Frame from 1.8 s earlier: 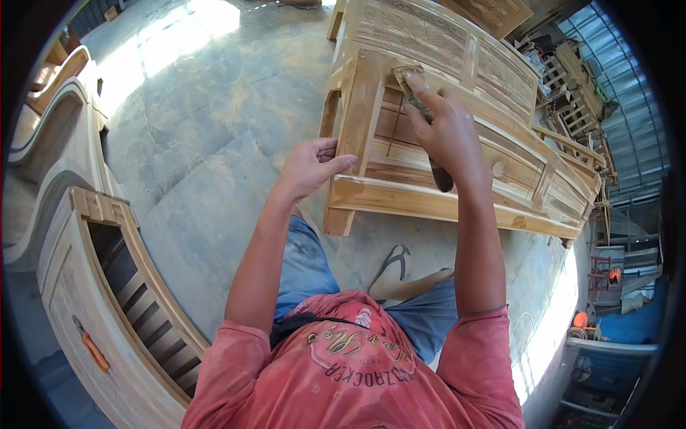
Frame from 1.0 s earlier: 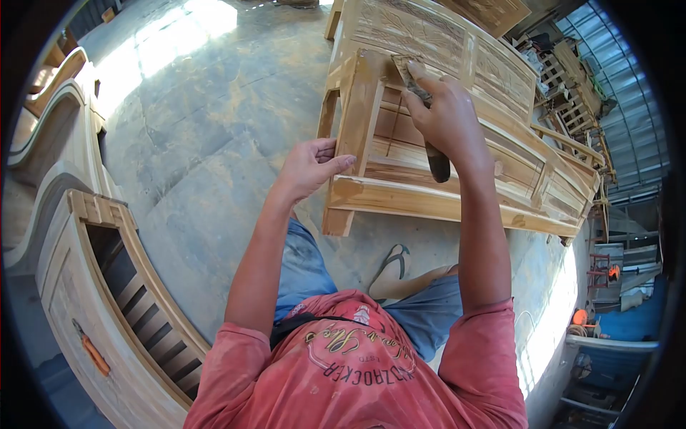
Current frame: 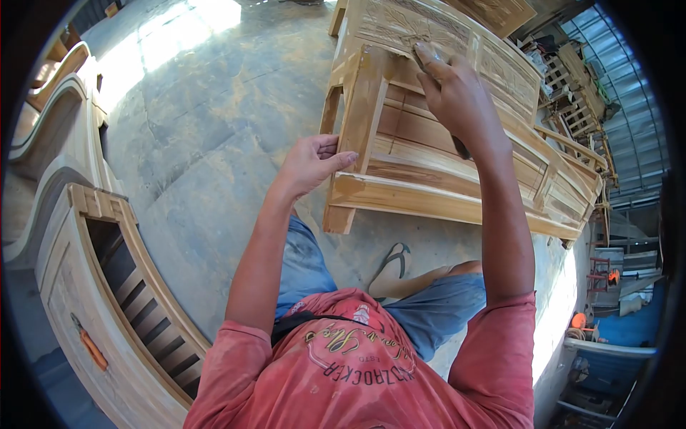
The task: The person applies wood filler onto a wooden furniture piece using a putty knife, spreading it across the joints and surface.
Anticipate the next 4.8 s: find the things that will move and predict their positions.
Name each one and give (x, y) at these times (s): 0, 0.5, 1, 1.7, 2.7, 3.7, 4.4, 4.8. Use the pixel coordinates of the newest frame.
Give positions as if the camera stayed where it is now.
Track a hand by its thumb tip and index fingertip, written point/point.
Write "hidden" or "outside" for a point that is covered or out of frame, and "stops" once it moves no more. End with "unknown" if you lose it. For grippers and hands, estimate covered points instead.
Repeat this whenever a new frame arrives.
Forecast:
putty knife with dark handle: (439, 94) (433, 153) (451, 210) (416, 176) (434, 171) (421, 178) (515, 187) (509, 149)
right hand: (428, 78)/(422, 55) (425, 142)/(417, 111) (444, 217)/(448, 186) (389, 164)/(405, 163) (407, 162)/(429, 164) (392, 161)/(411, 160) (510, 192)/(522, 178) (507, 149)/(510, 127)

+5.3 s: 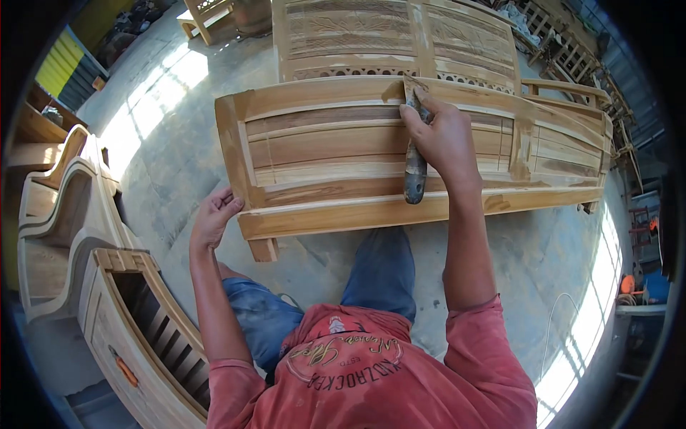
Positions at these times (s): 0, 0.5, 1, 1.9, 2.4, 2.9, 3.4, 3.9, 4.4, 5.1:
putty knife with dark handle: (416, 137) (398, 167) (405, 149) (344, 145) (342, 169) (446, 133) (450, 132) (513, 252) (471, 294) (463, 280)
right hand: (414, 114)/(419, 101) (396, 147)/(404, 124) (399, 141)/(409, 119) (340, 126)/(356, 105) (336, 145)/(347, 138) (440, 117)/(449, 100) (449, 112)/(449, 111) (528, 244)/(520, 238) (477, 291)/(475, 290) (464, 280)/(466, 282)

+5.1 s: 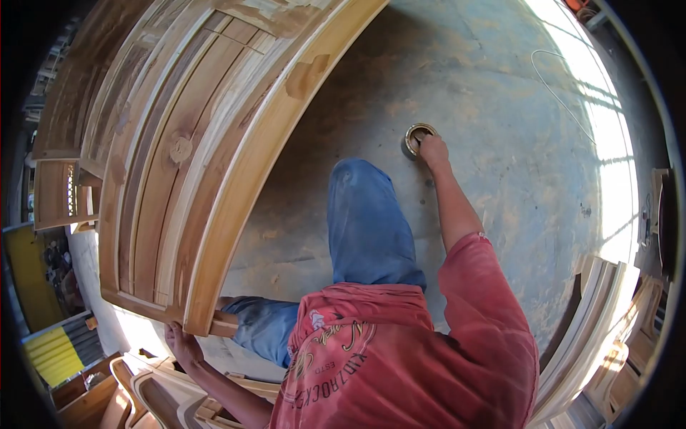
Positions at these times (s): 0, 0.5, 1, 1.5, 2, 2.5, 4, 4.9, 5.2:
putty knife with dark handle: (422, 144) (425, 159) (265, 111) (151, 126) (149, 137) (153, 141) (167, 138) (161, 175) (140, 179)
right hand: (422, 144)/(428, 142) (428, 159)/(422, 158) (272, 116)/(254, 104) (158, 124)/(134, 128) (131, 151)/(143, 126) (139, 149)/(133, 122) (149, 153)/(155, 124) (138, 184)/(146, 155) (136, 191)/(127, 171)

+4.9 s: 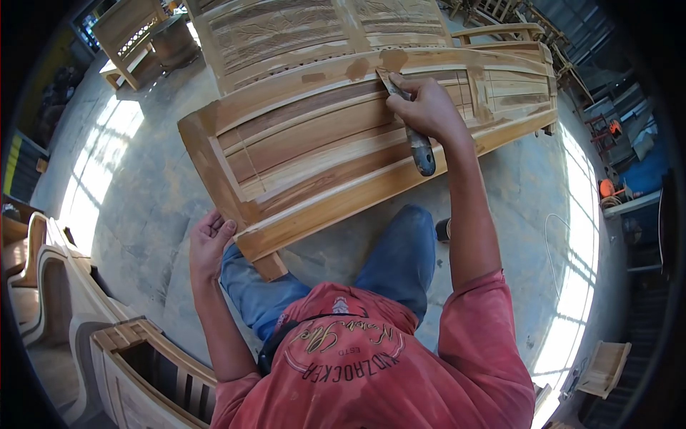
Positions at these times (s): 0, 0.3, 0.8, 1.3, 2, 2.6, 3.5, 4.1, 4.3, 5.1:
putty knife with dark handle: (408, 118) (394, 102) (385, 110) (331, 140) (280, 140) (312, 169) (257, 199) stops
right hand: (398, 104)/(397, 94) (387, 104)/(378, 82) (374, 100)/(376, 82) (312, 126)/(318, 98) (260, 129)/(275, 106) (292, 150)/(294, 125) (243, 190)/(241, 162) stops

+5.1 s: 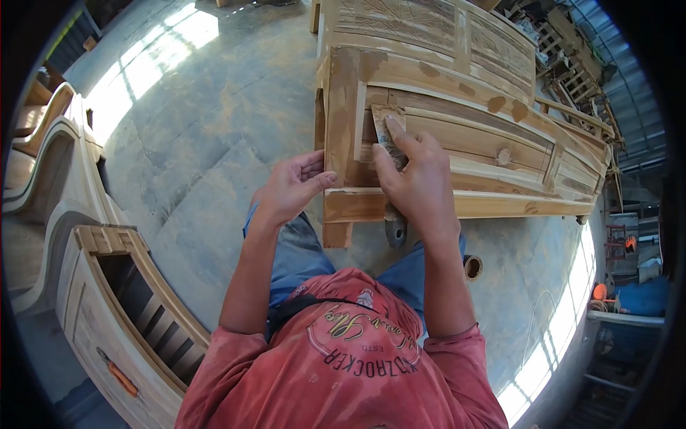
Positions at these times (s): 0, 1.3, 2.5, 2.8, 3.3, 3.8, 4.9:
putty knife with dark handle: (392, 172) (414, 167) (429, 167) (412, 167) (430, 177) (419, 175) (471, 184)
right hand: (382, 152)/(387, 128) (409, 146)/(415, 119) (425, 147)/(434, 128) (413, 149)/(421, 129) (424, 155)/(430, 133) (414, 146)/(420, 123) (468, 171)/(478, 148)

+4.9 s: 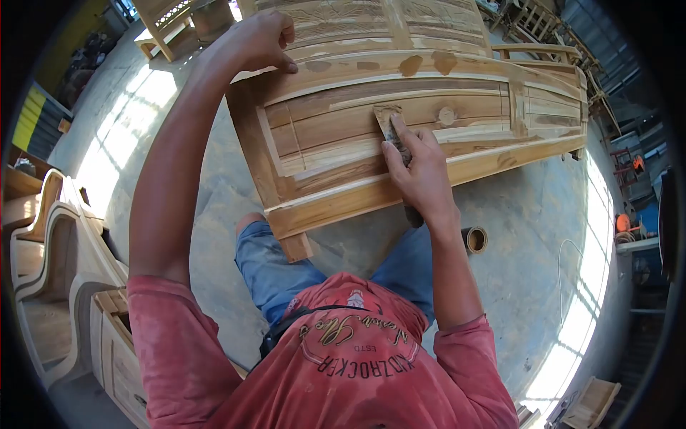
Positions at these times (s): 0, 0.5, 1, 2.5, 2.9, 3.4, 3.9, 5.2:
putty knife with dark handle: (400, 159) (376, 159) (391, 145) (418, 136) (420, 141) (388, 146) (413, 152) (445, 137)
right hand: (391, 147)/(395, 119) (363, 139)/(364, 115) (383, 135)/(383, 113) (404, 113)/(408, 110) (399, 118)/(407, 110) (378, 125)/(388, 113) (402, 134)/(408, 111) (433, 120)/(440, 111)

